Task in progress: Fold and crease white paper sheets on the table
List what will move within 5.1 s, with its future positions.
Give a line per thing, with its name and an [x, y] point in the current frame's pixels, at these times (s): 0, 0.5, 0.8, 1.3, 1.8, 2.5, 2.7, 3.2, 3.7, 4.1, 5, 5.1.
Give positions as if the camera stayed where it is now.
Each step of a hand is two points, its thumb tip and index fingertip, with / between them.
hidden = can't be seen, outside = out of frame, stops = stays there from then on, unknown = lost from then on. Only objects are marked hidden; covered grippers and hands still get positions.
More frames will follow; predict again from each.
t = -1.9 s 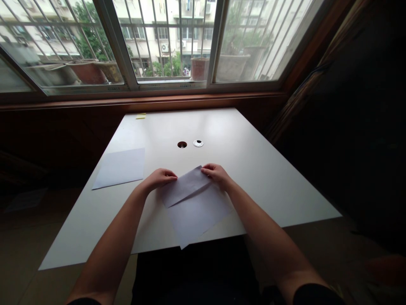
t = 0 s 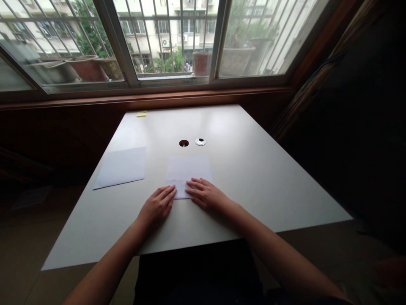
left hand: [172, 201]/[179, 190] [165, 195]/[169, 183] [164, 196]/[169, 184] [183, 206]/[193, 198] [188, 209]/[196, 199] [170, 202]/[179, 194] [177, 198]/[179, 197] [181, 196]/[190, 188] [172, 199]/[179, 187] [168, 199]/[163, 176] [167, 198]/[168, 183] [167, 198]/[169, 184]
right hand: [194, 199]/[187, 191] [200, 200]/[190, 195] [214, 198]/[204, 193] [222, 193]/[214, 184] [213, 201]/[204, 194] [222, 205]/[212, 199] [213, 200]/[208, 189] [207, 188]/[206, 176] [212, 186]/[210, 175] [212, 186]/[210, 175] [205, 195]/[198, 186] [200, 199]/[193, 189]

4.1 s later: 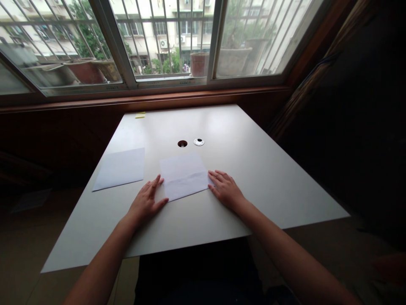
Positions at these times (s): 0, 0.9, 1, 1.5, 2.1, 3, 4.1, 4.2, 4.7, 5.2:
left hand: [166, 199]/[161, 177] [165, 198]/[167, 184] [165, 199]/[167, 184] [170, 202]/[176, 195] [177, 198]/[181, 196] [185, 196]/[189, 194] stops
right hand: [211, 186]/[208, 175] [203, 195]/[196, 186] [198, 198]/[191, 189] [193, 200]/[185, 193] [194, 199]/[187, 191] [194, 196]/[190, 194] [215, 194]/[210, 189] [209, 194]/[204, 190] [194, 193]/[190, 192] [193, 193]/[190, 192]

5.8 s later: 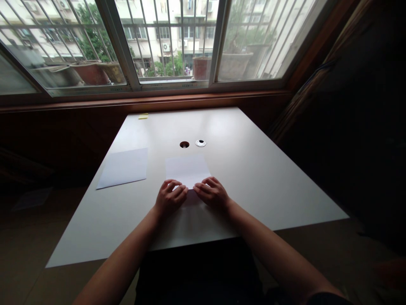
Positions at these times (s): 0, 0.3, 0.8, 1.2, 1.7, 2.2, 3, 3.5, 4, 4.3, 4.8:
white paper sheet with a fold: [188, 173] [196, 171] [207, 170] [198, 176] [197, 177] [197, 179] [194, 179] [188, 171] [184, 171] stops
left hand: [185, 193]/[189, 192] [181, 192]/[185, 191] [175, 187]/[180, 185] [176, 188]/[182, 186] [175, 189]/[181, 186] [177, 191]/[183, 189] [181, 187]/[178, 194] [171, 180]/[174, 177] [169, 179]/[168, 173] [166, 177]/[168, 175] [166, 177]/[167, 175]
right hand: [198, 191]/[194, 190] [209, 189]/[203, 188] [219, 189]/[214, 187] [215, 194]/[210, 192] [215, 195]/[209, 193] [215, 195]/[208, 192] [209, 194]/[202, 191] [212, 178]/[215, 165] unknown

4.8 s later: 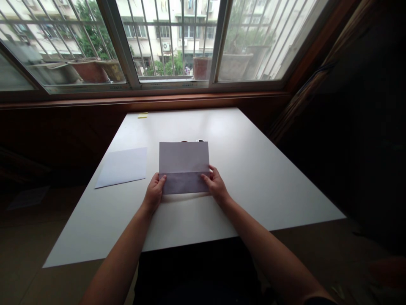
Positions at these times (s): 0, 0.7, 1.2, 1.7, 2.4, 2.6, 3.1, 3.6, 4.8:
white paper sheet with a fold: [185, 168] [190, 170] [187, 171] [188, 171] [185, 172] [184, 170] [185, 171] [185, 172] [199, 172]
left hand: [166, 176]/[167, 174] [181, 192]/[186, 190] [180, 190]/[185, 188] [181, 191]/[187, 189] [178, 190]/[183, 189] [178, 190]/[183, 189] [180, 191]/[184, 190] [186, 192]/[189, 191] [185, 192]/[189, 188]
right hand: [203, 175]/[206, 166] [207, 172]/[212, 164] [209, 174]/[210, 166] [188, 191]/[186, 191] [218, 186]/[213, 186] [226, 181]/[222, 181] [196, 190]/[191, 188] [194, 191]/[190, 191] [210, 190]/[205, 189]

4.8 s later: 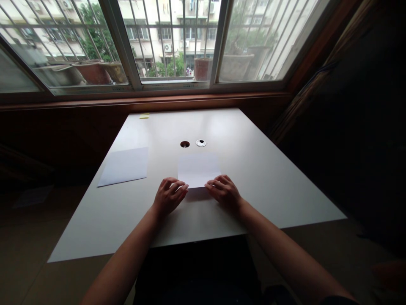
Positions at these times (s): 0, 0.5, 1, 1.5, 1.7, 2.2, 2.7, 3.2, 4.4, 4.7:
white paper sheet with a fold: [199, 171] [189, 172] [184, 169] [187, 170] [188, 171] [199, 160] [187, 157] [183, 176] [189, 177] [186, 174]
left hand: [185, 191]/[189, 187] [183, 191]/[187, 190] [178, 187]/[183, 185] [179, 189]/[184, 187] [178, 188]/[182, 185] [158, 176]/[159, 175] [160, 176]/[160, 166] [164, 177]/[157, 165] [169, 181]/[165, 166] [166, 179]/[161, 165]
right hand: [209, 189]/[205, 188] [197, 192]/[193, 190] [229, 183]/[225, 182] [205, 189]/[200, 182] [208, 184]/[201, 182] [227, 170]/[223, 168] [216, 168]/[214, 168] [213, 171]/[200, 172] [201, 170]/[192, 172] [208, 164]/[196, 167]

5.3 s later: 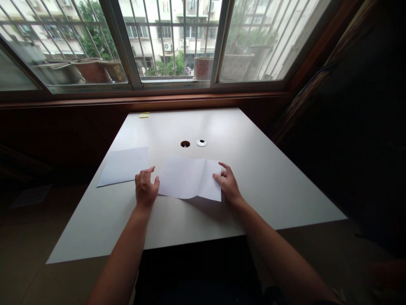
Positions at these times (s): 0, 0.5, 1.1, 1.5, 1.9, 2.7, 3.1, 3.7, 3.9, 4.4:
left hand: [158, 177]/[155, 167] [187, 197]/[196, 182] [178, 190]/[185, 184] [178, 190]/[182, 188] [176, 187]/[178, 187] [180, 186]/[182, 174] [185, 190]/[192, 178] [182, 190]/[189, 183] [183, 191]/[190, 186] [183, 191]/[190, 189]
right hand: [215, 174]/[220, 164] [210, 179]/[209, 176] [217, 191]/[218, 175] [216, 192]/[212, 179] [211, 191]/[209, 190] [207, 180]/[213, 165] [209, 180]/[211, 166] [202, 191]/[198, 182] [196, 191]/[191, 188] [195, 192]/[188, 191]

